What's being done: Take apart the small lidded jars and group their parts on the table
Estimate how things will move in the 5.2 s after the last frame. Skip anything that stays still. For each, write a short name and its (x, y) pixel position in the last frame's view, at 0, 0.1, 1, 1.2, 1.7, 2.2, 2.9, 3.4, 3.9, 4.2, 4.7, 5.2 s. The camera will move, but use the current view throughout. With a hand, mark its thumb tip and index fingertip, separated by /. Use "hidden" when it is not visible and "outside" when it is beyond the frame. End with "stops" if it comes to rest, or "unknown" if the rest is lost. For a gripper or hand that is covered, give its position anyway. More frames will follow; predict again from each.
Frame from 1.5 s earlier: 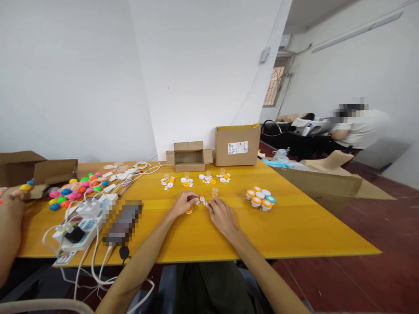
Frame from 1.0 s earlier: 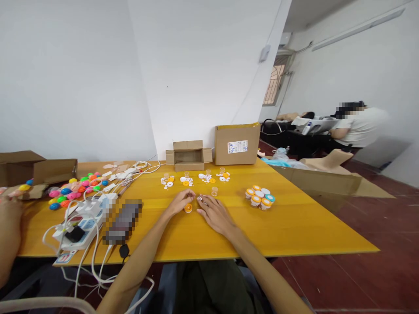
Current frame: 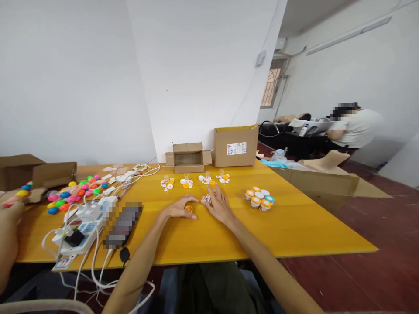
left hand: (194, 220)/(198, 205) (192, 220)/(197, 206) (194, 212)/(191, 205) (195, 210)/(192, 205) (198, 211)/(197, 204) stops
right hand: (202, 200)/(205, 188) (202, 199)/(204, 187) (203, 201)/(201, 199) (202, 202)/(198, 200) (199, 208)/(189, 208) (197, 208)/(190, 209) (197, 208)/(192, 210) stops

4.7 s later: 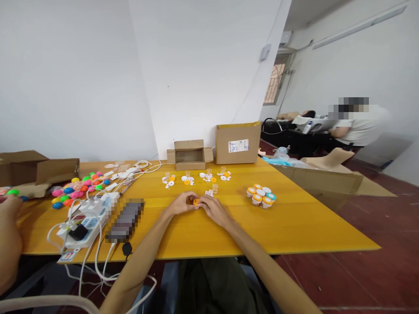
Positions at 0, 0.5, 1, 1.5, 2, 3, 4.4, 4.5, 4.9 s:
white round jar insert: hidden hidden (195, 203) (190, 193) (193, 195) (197, 203) stops
left hand: (200, 209)/(199, 202) (199, 209)/(198, 201) (198, 207)/(197, 201) (192, 196)/(191, 194) (194, 198)/(194, 195) (199, 205)/(199, 202) (199, 209)/(199, 204) stops

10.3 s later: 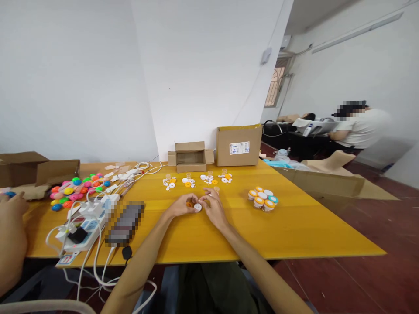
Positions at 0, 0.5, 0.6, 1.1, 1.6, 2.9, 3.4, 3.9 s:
orange jar lid: (190, 205) (190, 205) (190, 205) (190, 205) (191, 207) (197, 201) stops
white round jar insert: (198, 208) (197, 206) (197, 204) (191, 194) (190, 195) (187, 196) stops
left hand: (200, 213)/(197, 205) (199, 211)/(197, 204) (200, 210)/(198, 204) (194, 198)/(190, 194) (193, 197)/(190, 197) (190, 202)/(191, 200) (194, 203)/(195, 201) (193, 201)/(197, 202)
right hand: (201, 200)/(198, 203) (203, 202)/(200, 207) (203, 202)/(199, 206) (200, 204)/(195, 207) (192, 212)/(188, 211) (200, 203)/(196, 205) (199, 204)/(194, 203) (195, 207)/(193, 203)

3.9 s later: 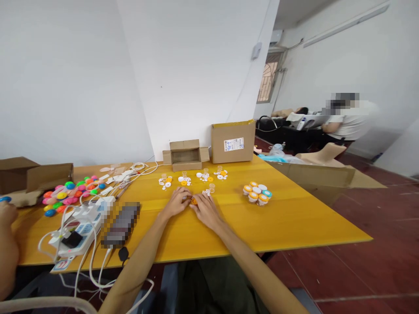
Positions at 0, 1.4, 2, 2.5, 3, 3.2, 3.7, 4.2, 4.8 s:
left hand: (189, 200)/(193, 200) (192, 199)/(194, 200) (192, 200)/(193, 200) (191, 199)/(192, 202) (200, 202)/(201, 206) stops
right hand: (192, 205)/(190, 202) (197, 200)/(190, 198) (197, 199)/(190, 199) (206, 201)/(202, 200) (209, 206)/(206, 207) stops

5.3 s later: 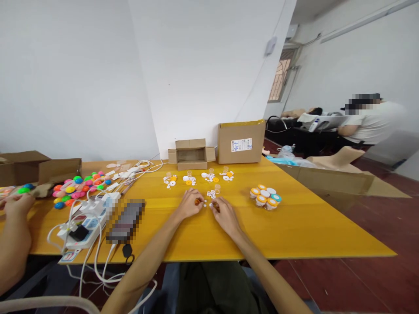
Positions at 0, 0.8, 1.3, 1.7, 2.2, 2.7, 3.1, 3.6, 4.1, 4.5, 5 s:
white round jar insert: hidden (192, 197) (198, 197) hidden hidden hidden (201, 198) stops
left hand: (201, 203)/(204, 205) (196, 201)/(199, 197) (200, 199)/(203, 198) (202, 207)/(204, 202) (200, 208)/(204, 202) (202, 209)/(205, 202) (203, 209)/(203, 197) (197, 209)/(200, 197) (201, 209)/(199, 197) (205, 212)/(199, 194) (191, 191)/(188, 187)
right hand: (212, 206)/(209, 207) (212, 206)/(206, 205) (211, 207)/(203, 204) (211, 206)/(202, 203) (208, 210)/(200, 207) (208, 208)/(201, 204) (208, 206)/(204, 198) (211, 191)/(215, 181) (204, 191)/(207, 183) (201, 193)/(203, 183) (194, 209)/(198, 191)

